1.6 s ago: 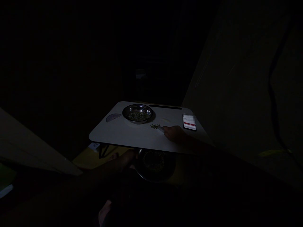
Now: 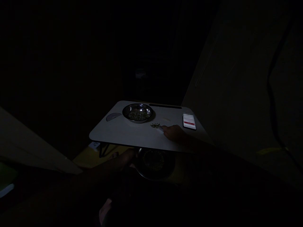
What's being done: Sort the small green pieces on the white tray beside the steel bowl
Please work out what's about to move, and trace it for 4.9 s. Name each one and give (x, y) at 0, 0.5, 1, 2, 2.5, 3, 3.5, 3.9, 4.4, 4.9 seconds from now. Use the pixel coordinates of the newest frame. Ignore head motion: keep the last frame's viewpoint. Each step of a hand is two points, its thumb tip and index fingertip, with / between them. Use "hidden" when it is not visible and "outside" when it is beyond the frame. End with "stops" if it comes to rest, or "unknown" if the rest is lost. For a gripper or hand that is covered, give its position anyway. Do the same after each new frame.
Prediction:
small knife: (162, 128) (161, 128) (161, 129) (160, 131) (158, 133) (154, 135) (150, 141) (149, 149) (157, 134) (162, 127)
right hand: (164, 132)/(163, 129) (165, 131)/(163, 127) (164, 131)/(162, 128) (163, 133)/(160, 128) (163, 135)/(160, 132) (159, 140)/(155, 136) (154, 146)/(149, 141) (153, 155)/(149, 151) (161, 138)/(158, 134) (164, 131)/(163, 127)

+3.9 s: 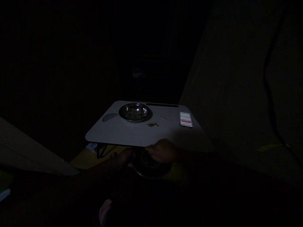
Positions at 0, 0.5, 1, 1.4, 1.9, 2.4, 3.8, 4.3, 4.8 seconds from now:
small knife: (146, 148) (154, 133) (159, 126) (161, 126) (162, 124) (161, 123) (159, 127) (159, 131) (158, 132)
right hand: (151, 154)/(147, 151) (159, 137)/(155, 133) (162, 129)/(160, 126) (164, 129)/(163, 126) (165, 128)/(164, 125) (164, 126)/(163, 123) (162, 130)/(160, 126) (163, 133)/(159, 129) (163, 135)/(160, 131)

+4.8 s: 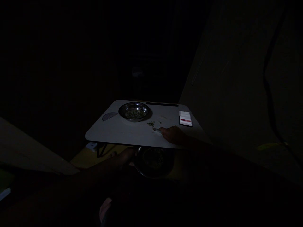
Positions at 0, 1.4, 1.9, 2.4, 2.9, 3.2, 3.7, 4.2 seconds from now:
small knife: (158, 131) (149, 140) (159, 131) (158, 130) (158, 132) (156, 136) (152, 132) (150, 127)
right hand: (163, 134)/(160, 130) (155, 145)/(150, 140) (164, 134)/(161, 130) (162, 134)/(160, 130) (162, 136)/(159, 131) (164, 139)/(157, 137) (159, 134)/(151, 133) (155, 129)/(149, 127)

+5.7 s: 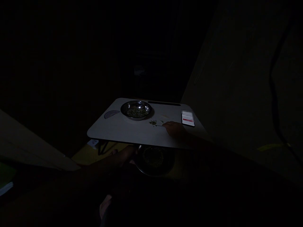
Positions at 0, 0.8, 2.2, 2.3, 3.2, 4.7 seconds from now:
small knife: (161, 127) (162, 126) (161, 128) (160, 130) (157, 135) (158, 138)
right hand: (168, 128)/(162, 126) (167, 128)/(163, 126) (164, 131)/(159, 129) (163, 133)/(158, 131) (162, 138)/(157, 135) (163, 141)/(159, 139)

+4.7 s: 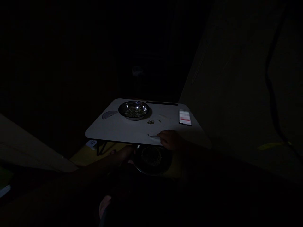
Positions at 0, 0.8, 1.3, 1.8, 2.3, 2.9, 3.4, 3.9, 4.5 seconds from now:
small knife: (156, 137) (150, 139) (153, 137) (150, 142) (151, 135) (158, 127) (163, 124) (160, 124) (159, 125)
right hand: (161, 141)/(157, 139) (156, 143)/(151, 141) (158, 141)/(154, 139) (155, 146)/(152, 144) (155, 139)/(151, 136) (162, 131)/(161, 129) (167, 127)/(165, 124) (165, 126)/(162, 123) (164, 127)/(160, 125)

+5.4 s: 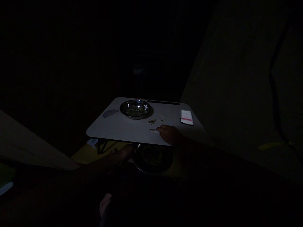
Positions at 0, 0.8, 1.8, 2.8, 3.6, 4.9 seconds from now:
small knife: (156, 131) (151, 137) (156, 132) (157, 126) (145, 136) (154, 131)
right hand: (161, 133)/(157, 131) (157, 140)/(152, 139) (161, 134)/(157, 133) (160, 127)/(158, 126) (150, 140)/(147, 138) (159, 134)/(156, 132)

